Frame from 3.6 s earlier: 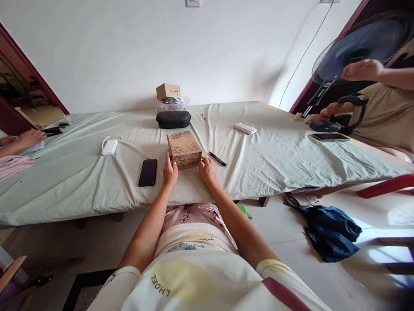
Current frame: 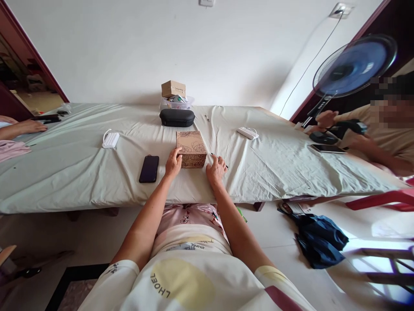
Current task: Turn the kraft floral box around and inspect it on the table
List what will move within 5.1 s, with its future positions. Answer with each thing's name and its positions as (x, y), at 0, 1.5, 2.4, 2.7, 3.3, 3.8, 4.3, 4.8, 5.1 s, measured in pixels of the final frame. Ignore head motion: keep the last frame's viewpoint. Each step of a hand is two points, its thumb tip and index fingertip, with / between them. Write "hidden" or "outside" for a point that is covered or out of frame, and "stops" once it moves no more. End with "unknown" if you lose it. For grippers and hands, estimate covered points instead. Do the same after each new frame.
black pen: (221, 162) (206, 163) (191, 165) (183, 166) (219, 153) (217, 156) stops
left hand: (179, 155)/(182, 149) (181, 159)/(182, 148) (178, 165)/(177, 151) (178, 165)/(179, 153) (175, 168)/(176, 155) (173, 173)/(172, 162) (145, 168)/(137, 169) (156, 175)/(141, 172) (155, 172)/(145, 171)
right hand: (210, 164)/(212, 155) (202, 170)/(202, 162) (191, 167)/(189, 165) (183, 170)/(181, 167) (216, 155)/(216, 154) (211, 161)/(212, 160) (215, 159)/(217, 154) (222, 158)/(223, 151) (224, 159)/(225, 152)

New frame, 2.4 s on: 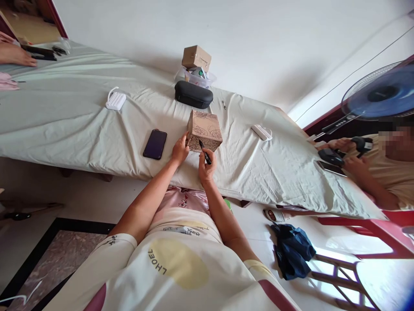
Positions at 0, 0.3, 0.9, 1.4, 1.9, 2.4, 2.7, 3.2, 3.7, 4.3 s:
black pen: (204, 151) (196, 150) (234, 146) (230, 147) (231, 149) stops
dark smartphone: (155, 144) (155, 144) (155, 144) (155, 144) (156, 141) (156, 141) (158, 145) (162, 143) (164, 137) (190, 150)
left hand: (186, 147)/(188, 132) (186, 147)/(189, 134) (182, 149)/(186, 135) (179, 154)/(181, 143) (152, 142)/(142, 141) (161, 152)/(146, 144) (161, 149)/(150, 145) (155, 148)/(151, 148) (161, 154)/(158, 147) (181, 168)/(181, 158)
right hand: (202, 153)/(200, 150) (192, 154)/(190, 150) (228, 147)/(227, 145) (220, 151)/(221, 150) (225, 150)/(228, 146) (234, 151)/(237, 144) (236, 153)/(238, 145) (235, 152)/(235, 146) (235, 151)/(234, 147) (194, 170)/(191, 162)

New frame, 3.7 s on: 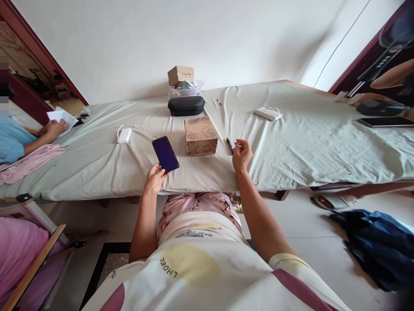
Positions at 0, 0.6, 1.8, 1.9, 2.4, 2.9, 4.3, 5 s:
dark smartphone: (166, 154) (190, 158) (167, 155) (162, 156) (158, 156) stops
left hand: (166, 168)/(163, 164) (186, 176)/(185, 167) (165, 165)/(162, 163) (160, 163)/(157, 161) (153, 160)/(151, 157) (187, 158)/(183, 151) (190, 152)/(181, 142) (200, 157)/(177, 140)
right hand: (237, 145)/(235, 141) (197, 175)/(195, 168) (197, 175)/(195, 170) (197, 175)/(195, 170) (221, 143)/(214, 144) (216, 139)/(217, 133) (202, 155)/(205, 152) (199, 158)/(199, 159)

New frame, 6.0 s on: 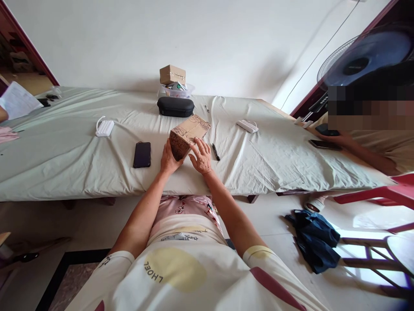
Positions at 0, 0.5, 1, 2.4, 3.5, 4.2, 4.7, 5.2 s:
kraft floral box: (189, 136) (195, 142) (191, 141) (186, 139) stops
left hand: (186, 157)/(169, 138) (183, 163)/(171, 138) (179, 160)/(170, 139) (173, 148)/(166, 143) (167, 154)/(167, 151) (166, 150)/(164, 146) (185, 152)/(163, 142) (179, 150)/(161, 140)
right hand: (189, 153)/(187, 143) (209, 144)/(215, 133) unknown

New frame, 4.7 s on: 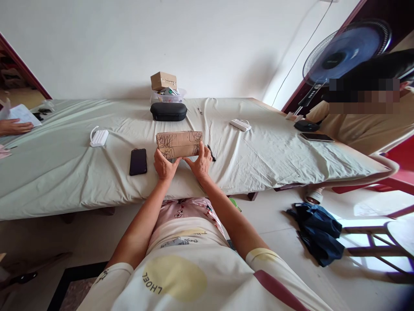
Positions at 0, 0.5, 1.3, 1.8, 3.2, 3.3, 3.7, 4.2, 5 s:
left hand: (180, 156)/(158, 148) (174, 154)/(156, 146) (162, 154)/(159, 153) (163, 158)/(159, 152) (173, 158)/(158, 148) (177, 159)/(159, 147) (180, 160)/(158, 146) (168, 153)/(156, 148) (166, 155)/(160, 151)
right hand: (185, 156)/(199, 143) (194, 153)/(201, 142) (197, 155)/(200, 145) (193, 159)/(198, 146) (190, 158)/(201, 144) (188, 158)/(202, 144) (187, 158)/(200, 144) (201, 153)/(203, 145) (194, 157)/(197, 153)

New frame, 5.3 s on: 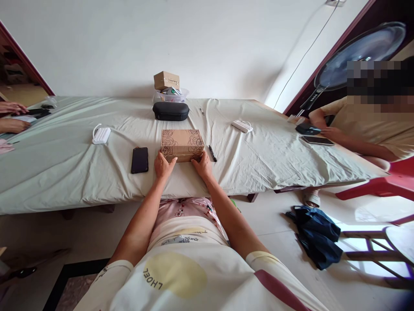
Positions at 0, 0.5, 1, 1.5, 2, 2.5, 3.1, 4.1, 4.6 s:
kraft floral box: (182, 145) (184, 145) (184, 144) (184, 141) (178, 140) (179, 135) (189, 132) (184, 133) (184, 134)
left hand: (173, 156)/(161, 150) (179, 159)/(160, 145) (177, 156)/(159, 145) (172, 153)/(162, 145) (166, 152)/(160, 144) (175, 142)/(175, 132) (182, 136)/(189, 128) (187, 135)/(178, 125) (185, 135)/(177, 125)
right hand: (192, 159)/(200, 148) (188, 157)/(203, 143) (196, 154)/(205, 142) (199, 157)/(205, 145) (195, 156)/(197, 152) (193, 161)/(191, 158) (196, 143)/(196, 135) (189, 139)/(187, 127) (189, 138)/(185, 127)

